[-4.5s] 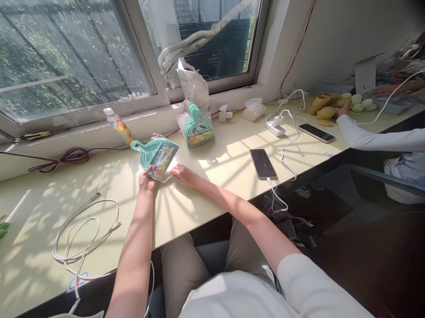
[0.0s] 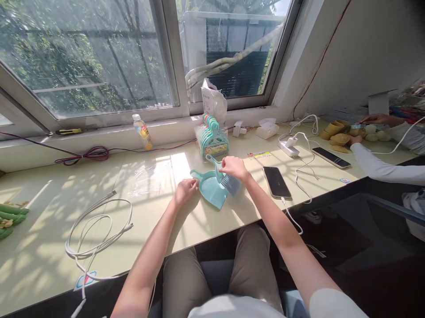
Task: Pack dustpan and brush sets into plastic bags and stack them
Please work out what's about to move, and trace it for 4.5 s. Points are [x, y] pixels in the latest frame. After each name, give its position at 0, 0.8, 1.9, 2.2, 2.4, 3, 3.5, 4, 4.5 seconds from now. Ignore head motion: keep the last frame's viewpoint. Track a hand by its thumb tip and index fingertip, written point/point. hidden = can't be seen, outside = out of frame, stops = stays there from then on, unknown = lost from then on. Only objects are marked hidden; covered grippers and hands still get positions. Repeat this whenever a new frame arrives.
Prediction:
teal dustpan: [212, 188] [217, 186] [197, 170] [192, 166] [191, 166] [191, 169] [190, 168] [194, 169] [194, 170]
teal hand brush with blue bristles: [224, 178] [218, 187] [198, 171] [194, 166] [193, 167] [192, 169] [191, 167] [196, 168] [194, 169]
colorful paper label: [257, 154] [257, 154] [250, 159] [221, 182] [219, 204] [214, 152] [196, 166] [200, 171] [201, 170]
left hand: [198, 181]/[196, 188] [194, 183]/[201, 181] [194, 178]/[198, 175] [190, 172]/[196, 170] [187, 170]/[191, 167] [186, 171]/[188, 168] [192, 177]/[189, 170] [196, 178]/[192, 167] [162, 179]/[159, 175]
right hand: [222, 171]/[224, 169] [207, 182]/[209, 181] [241, 164]/[242, 161] [219, 207]/[217, 196] [218, 240]/[216, 223] [213, 156]/[210, 158] [195, 180]/[190, 180] [200, 173]/[201, 170] [202, 173]/[203, 170]

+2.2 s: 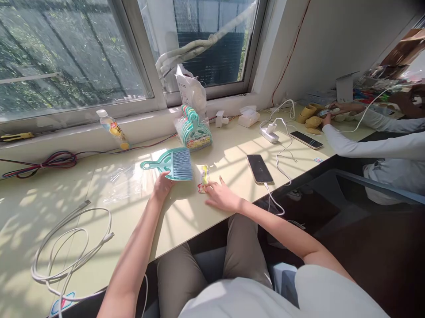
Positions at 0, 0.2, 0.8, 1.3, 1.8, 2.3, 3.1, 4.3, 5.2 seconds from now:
teal dustpan: [173, 164] [172, 164] [172, 167] [171, 166] [176, 166] [175, 168] [173, 173] [181, 160] [177, 160]
teal hand brush with blue bristles: [175, 163] [174, 164] [174, 167] [172, 165] [177, 165] [176, 167] [173, 172] [181, 160] [178, 160]
colorful paper label: [204, 178] [203, 200] [191, 147] [176, 164] [180, 168] [181, 168] [179, 172] [188, 163] [185, 165]
clear plastic bag: [124, 183] [124, 183] [124, 183] [124, 183] [124, 183] [118, 187] [136, 182] [175, 161] [171, 162]
left hand: [171, 171]/[177, 168] [167, 169]/[172, 165] [167, 170]/[169, 167] [174, 175]/[170, 168] [178, 176]/[173, 165] [141, 182]/[137, 178] [150, 171]/[153, 171] [183, 174]/[185, 170] [180, 172]/[170, 164]
right hand: [205, 202]/[202, 192] [207, 235]/[203, 219] [192, 152]/[190, 154] [178, 178]/[172, 179] [182, 170]/[183, 167] [184, 171]/[185, 167] [183, 175]/[182, 171] [189, 169]/[191, 168] [186, 168]/[188, 167]

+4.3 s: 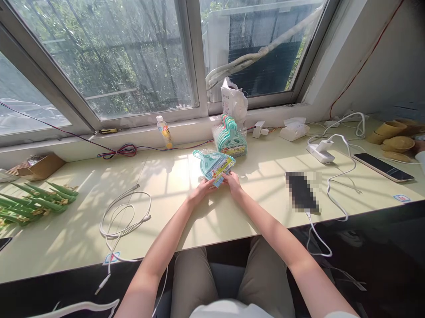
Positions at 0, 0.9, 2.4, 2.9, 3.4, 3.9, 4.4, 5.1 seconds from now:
teal dustpan: [214, 164] [211, 164] [216, 164] [216, 163] [218, 164] [201, 162] [209, 166] [210, 164]
teal hand brush with blue bristles: [215, 164] [212, 164] [216, 164] [217, 163] [219, 164] [202, 162] [210, 166] [211, 165]
colorful paper label: [222, 169] [219, 171] [221, 169] [222, 169] [223, 168] [203, 167] [210, 171] [212, 168]
left hand: [215, 178]/[217, 175] [213, 175]/[204, 167] unknown
right hand: [220, 174]/[223, 174] [218, 173]/[220, 172] [223, 169]/[228, 164] [223, 170]/[228, 165] [224, 170]/[230, 166] [235, 162]/[234, 162] [227, 166]/[227, 167] [229, 164]/[228, 165]

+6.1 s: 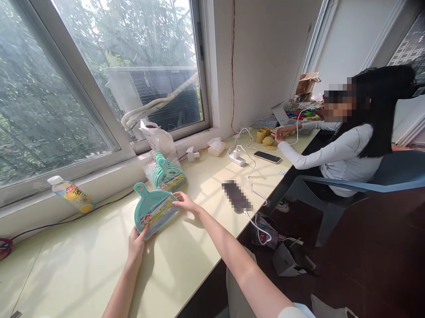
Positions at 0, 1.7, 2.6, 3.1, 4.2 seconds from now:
teal dustpan: [155, 210] [168, 182] [173, 186] [182, 202] [138, 217]
teal hand brush with blue bristles: [155, 210] [168, 182] [173, 186] [182, 202] [140, 217]
colorful paper label: [158, 215] [173, 191] [179, 195] [185, 216] [156, 227]
clear plastic bag: [157, 213] [168, 185] [175, 189] [182, 208] [140, 221]
left hand: [153, 223]/[146, 222] [161, 193]/[153, 193] [163, 192]/[165, 196] [164, 208]/[166, 213] [126, 223]/[130, 221]

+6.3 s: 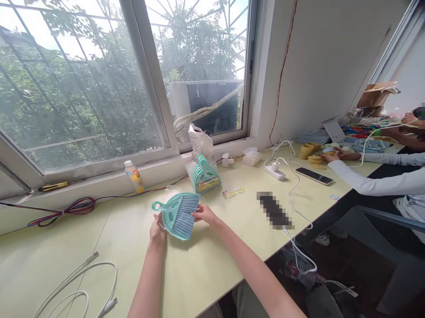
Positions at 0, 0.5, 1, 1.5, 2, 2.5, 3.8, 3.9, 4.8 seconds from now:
teal dustpan: [179, 215] [179, 227] [194, 200] [189, 207] [188, 207] [191, 220] [218, 233] [217, 233] [219, 229]
teal hand brush with blue bristles: [180, 215] [181, 225] [195, 200] [190, 206] [192, 207] [236, 209] [218, 235] [216, 235] [219, 230]
clear plastic bag: [177, 218] [173, 232] [148, 226] stops
right hand: [188, 216]/[189, 211] [191, 224]/[190, 219] [201, 202]/[203, 200] [206, 202]/[210, 190] [189, 207]/[190, 201] [227, 202]/[230, 204] [207, 224]/[210, 224] [207, 225]/[209, 224] [212, 218]/[216, 218]

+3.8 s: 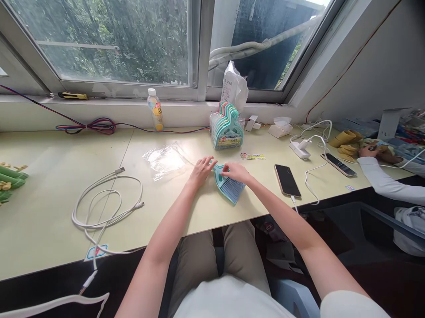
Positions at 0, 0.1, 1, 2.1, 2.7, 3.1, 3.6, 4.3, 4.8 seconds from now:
left hand: [207, 169]/[216, 163] [207, 168]/[216, 162] [211, 173]/[220, 171] [208, 168]/[218, 164] [214, 170]/[222, 166] [207, 170]/[218, 168] [206, 163]/[212, 160] [223, 172]/[224, 166] [219, 164]/[221, 166]
right hand: [221, 173]/[224, 174] [221, 174]/[223, 174] [226, 170]/[230, 171] stops

